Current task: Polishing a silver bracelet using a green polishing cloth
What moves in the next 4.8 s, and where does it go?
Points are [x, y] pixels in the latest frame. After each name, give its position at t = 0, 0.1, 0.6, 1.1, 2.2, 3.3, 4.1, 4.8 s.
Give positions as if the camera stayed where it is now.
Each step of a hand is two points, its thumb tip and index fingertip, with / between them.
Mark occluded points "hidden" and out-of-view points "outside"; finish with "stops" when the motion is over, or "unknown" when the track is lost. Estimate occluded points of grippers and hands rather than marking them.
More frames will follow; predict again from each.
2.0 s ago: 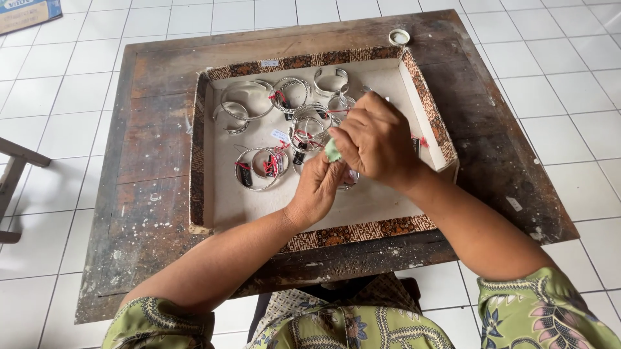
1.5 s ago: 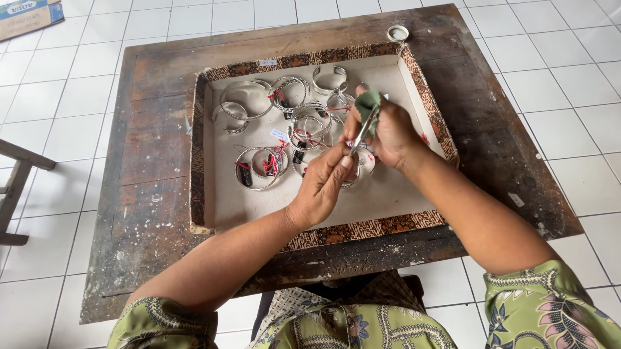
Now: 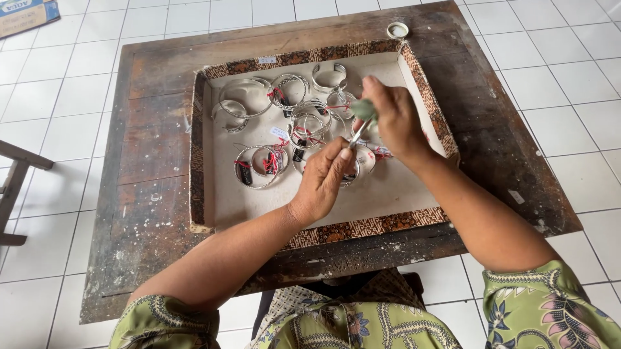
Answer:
green polishing cloth: [364, 111] [339, 143] [373, 108] [335, 148] [373, 106] [370, 111] [368, 108] [373, 107]
right hand: [370, 79]/[360, 121] [337, 122]/[360, 137] [368, 84]/[370, 119] [333, 127]/[355, 141] [372, 82]/[366, 125] [371, 83]/[360, 121] [358, 93]/[366, 122] [371, 85]/[372, 123]

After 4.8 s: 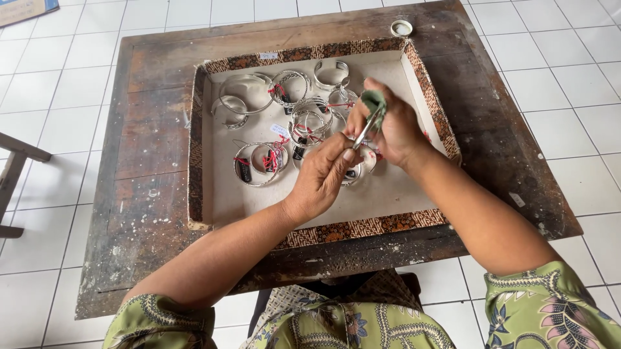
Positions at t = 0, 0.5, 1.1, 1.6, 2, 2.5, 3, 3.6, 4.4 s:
green polishing cloth: [374, 105] [341, 145] [379, 98] [362, 119] [374, 101] [371, 113] [346, 139] [371, 108] [364, 115]
smooth silver bangle with tag: [367, 127] [369, 128] [371, 130] [357, 139] [363, 128] [360, 137] [361, 134] [363, 131] [356, 133]
left hand: [349, 150]/[356, 162] [348, 150]/[354, 163] [355, 155]/[364, 167] [341, 152]/[348, 171] [343, 153]/[349, 174] [340, 154]/[348, 171] [342, 152]/[345, 175] [343, 158]/[358, 174] [343, 145]/[350, 163]
right hand: [372, 82]/[373, 121] [348, 123]/[360, 140] [376, 79]/[380, 120] [371, 90]/[362, 130] [370, 80]/[377, 120] [380, 78]/[366, 125] [357, 108]/[362, 137] [361, 85]/[373, 125] [374, 90]/[366, 120]

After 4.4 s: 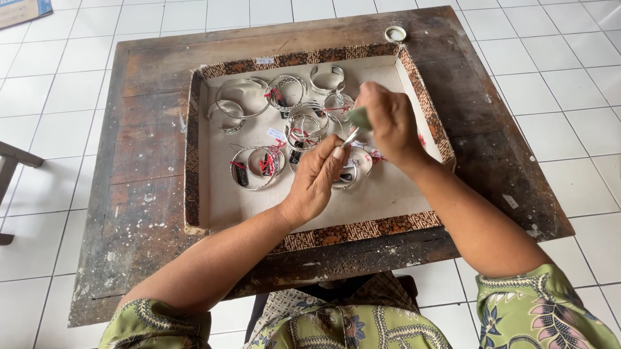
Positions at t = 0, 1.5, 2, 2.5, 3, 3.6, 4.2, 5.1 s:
green polishing cloth: [359, 118] [352, 107] [353, 105] [349, 124] [343, 136] [337, 140] [345, 123] [346, 114]
smooth silver bangle with tag: [351, 137] [341, 126] [322, 109] [333, 128] [338, 138] [340, 138] [342, 138] [340, 128]
left hand: [338, 149]/[345, 166] [328, 141]/[335, 161] [292, 124]/[307, 139] [317, 137]/[328, 156] [332, 148]/[342, 167] [337, 151]/[342, 169] [335, 147]/[340, 164] [335, 144]/[350, 155]
right hand: [368, 94]/[361, 124] [358, 98]/[348, 98] [351, 101]/[329, 125] [350, 106]/[368, 141] [346, 109]/[361, 137] [343, 129]/[349, 140] [359, 110]/[345, 126] [355, 103]/[344, 118]

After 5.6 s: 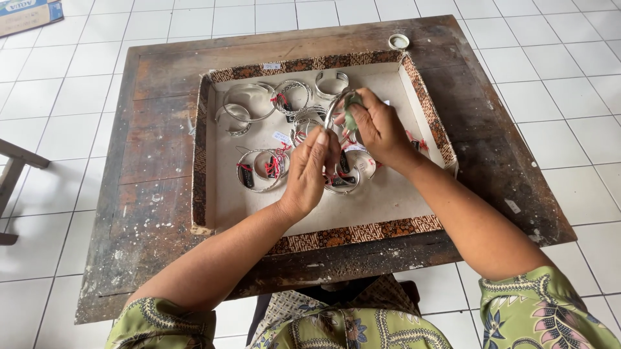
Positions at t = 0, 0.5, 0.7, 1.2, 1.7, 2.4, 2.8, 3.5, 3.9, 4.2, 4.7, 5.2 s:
green polishing cloth: [352, 110] [333, 132] [361, 106] [383, 92] [383, 91] [361, 105] [351, 114] [332, 108] [335, 96] [346, 99] [341, 110] [341, 113]
smooth silver bangle with tag: [340, 114] [346, 122] [349, 125] [379, 84] [374, 87] [344, 112] [335, 130] [331, 135] [331, 135] hidden hidden hidden
patterned silver cuff bracelet: [234, 120] [234, 120] [234, 120] [234, 120] [248, 117] [270, 113] [315, 95] [330, 92] [335, 111] [341, 111] [335, 92] [332, 98]
left hand: [321, 135]/[338, 156] [334, 141]/[340, 167] [337, 144]/[338, 165] [291, 99]/[294, 86] [247, 129]/[246, 119] [273, 118]/[272, 116] [316, 112]/[312, 99] [337, 114]/[337, 107] [340, 123]/[340, 120] [344, 128]/[344, 125] [338, 125]/[338, 124] [338, 128]/[339, 129]
right hand: [351, 104]/[340, 105] [339, 123]/[332, 115] [364, 103]/[353, 98] [386, 81]/[374, 84] [382, 85]/[373, 79] [363, 105]/[356, 91] [355, 109]/[349, 99] [325, 114]/[324, 103] [329, 100]/[334, 93] [339, 97]/[342, 94] [332, 115]/[336, 110] [331, 114]/[337, 109]

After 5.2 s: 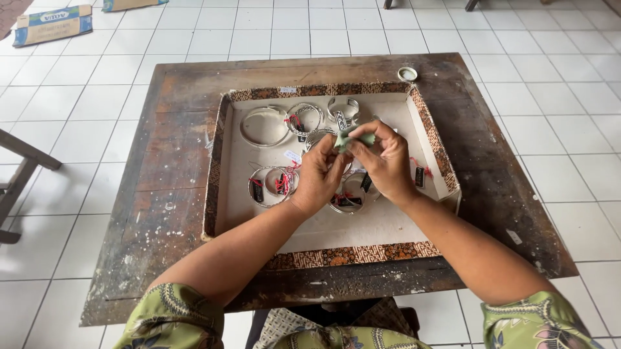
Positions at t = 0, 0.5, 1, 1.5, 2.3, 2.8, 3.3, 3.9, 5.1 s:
green polishing cloth: [349, 139] [363, 137] [367, 133] [369, 123] [363, 128] [352, 133] [345, 142] [362, 141] [364, 129]
patterned silver cuff bracelet: [342, 124] [349, 130] [348, 132] [353, 133] [344, 136] [340, 131] [340, 117] [340, 133] [337, 137]
left hand: [346, 152]/[347, 152] [364, 154]/[363, 157] [360, 155]/[358, 153] [360, 154]/[359, 155] [353, 150]/[354, 150] [347, 149]/[348, 151] [349, 148]/[326, 110] [352, 152]/[327, 107] [352, 152]/[329, 115]
right hand: [341, 139]/[347, 135] [354, 137]/[360, 134] [356, 133]/[364, 129] [358, 124]/[365, 120] [353, 129]/[360, 122] [350, 133]/[353, 126] [346, 146]/[351, 141] [359, 134]/[355, 127] [362, 120]/[352, 113]

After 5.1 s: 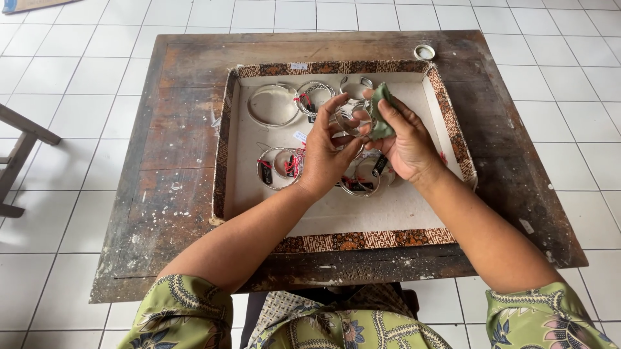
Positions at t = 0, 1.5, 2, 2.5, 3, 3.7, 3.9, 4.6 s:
green polishing cloth: [381, 112] [373, 124] [371, 120] [370, 124] [365, 120] [365, 124] [371, 132] [370, 123]
right hand: [380, 102]/[369, 94] [373, 111]/[372, 114] [381, 113]/[371, 110] [370, 118]/[367, 117] [380, 111]/[366, 109] [367, 120]/[359, 115] [371, 111]/[365, 126] [373, 107]/[361, 111]

